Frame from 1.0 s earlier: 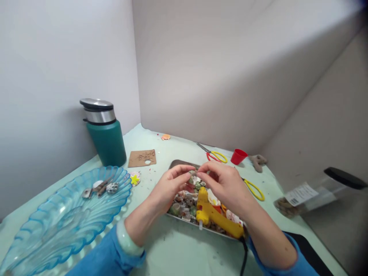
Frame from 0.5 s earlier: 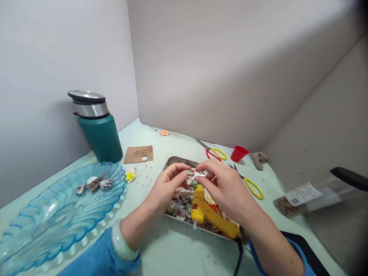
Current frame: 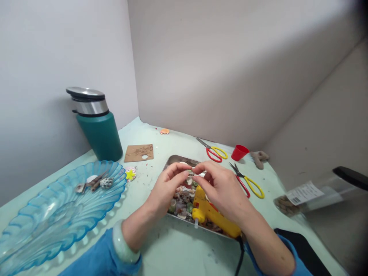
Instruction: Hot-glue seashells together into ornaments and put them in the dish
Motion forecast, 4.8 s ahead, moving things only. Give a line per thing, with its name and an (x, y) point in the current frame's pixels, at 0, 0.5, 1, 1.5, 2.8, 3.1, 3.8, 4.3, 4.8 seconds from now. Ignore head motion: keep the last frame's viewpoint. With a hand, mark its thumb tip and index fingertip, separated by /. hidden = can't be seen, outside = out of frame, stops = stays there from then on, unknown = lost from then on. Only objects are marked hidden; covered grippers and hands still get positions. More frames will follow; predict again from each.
right hand: (197, 176)/(197, 176) (196, 174)/(195, 173) (190, 179)/(191, 171) (192, 178)/(191, 170) (194, 176)/(192, 169) (196, 175)/(193, 165) (197, 177)/(194, 169) (197, 178)/(194, 172) (198, 173)/(195, 176)

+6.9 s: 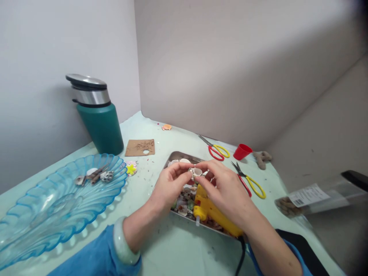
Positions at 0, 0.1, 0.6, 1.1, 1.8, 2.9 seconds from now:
right hand: (199, 176)/(196, 171) (199, 176)/(196, 172) (199, 176)/(196, 172) (198, 177)/(196, 174) (200, 176)/(196, 173) (200, 165)/(201, 174)

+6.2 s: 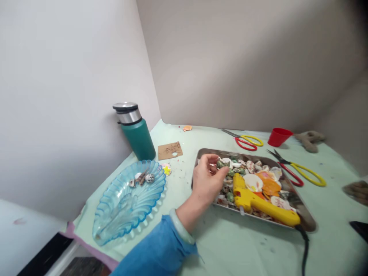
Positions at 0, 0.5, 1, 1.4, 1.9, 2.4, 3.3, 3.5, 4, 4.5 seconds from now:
small green and white seashell cluster: (221, 166) (222, 165) (229, 159) (227, 159) (227, 162) stops
left hand: (226, 168)/(218, 159) (227, 167)/(219, 159) (236, 161)/(228, 156) (231, 162)/(224, 155) (226, 168)/(228, 158) (228, 169)/(230, 162) (234, 167)/(231, 158) (233, 164)/(229, 157) (235, 165)/(232, 157) (233, 168)/(232, 158)

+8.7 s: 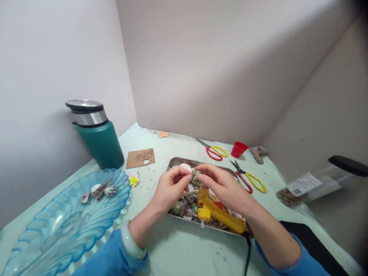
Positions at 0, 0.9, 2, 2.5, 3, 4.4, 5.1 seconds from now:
small green and white seashell cluster: (195, 177) (195, 176) (183, 165) stops
yellow hot glue gun: hidden hidden (213, 196) (234, 158) (217, 170) (217, 174) (219, 173)
left hand: (195, 175)/(192, 177) (198, 178)/(192, 179) (183, 166)/(182, 163) (182, 165)/(181, 163) (183, 166)/(180, 163) (185, 167)/(182, 163) (184, 167)/(186, 165)
right hand: (200, 177)/(194, 172) (200, 178)/(195, 175) (220, 201)/(226, 205) (219, 170)/(214, 168) (208, 177)/(206, 189) (206, 183)/(214, 199) (207, 182)/(212, 197)

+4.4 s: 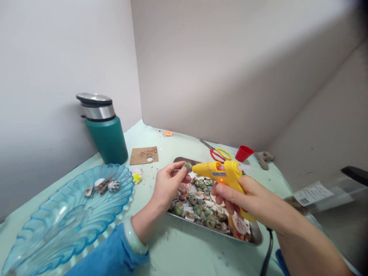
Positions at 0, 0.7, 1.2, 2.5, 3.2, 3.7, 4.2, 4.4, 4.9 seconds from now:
yellow hot glue gun: (225, 176) (227, 175) (230, 174) (233, 177) (233, 178) (234, 179) (233, 177) stops
left hand: (191, 167)/(187, 163) (190, 167)/(191, 166) (192, 170)/(193, 168) stops
right hand: (214, 185)/(220, 203) (215, 184)/(219, 199) (217, 182)/(218, 197) (219, 187)/(228, 204) (220, 190)/(229, 207) (221, 191)/(229, 209) (220, 187)/(229, 205) stops

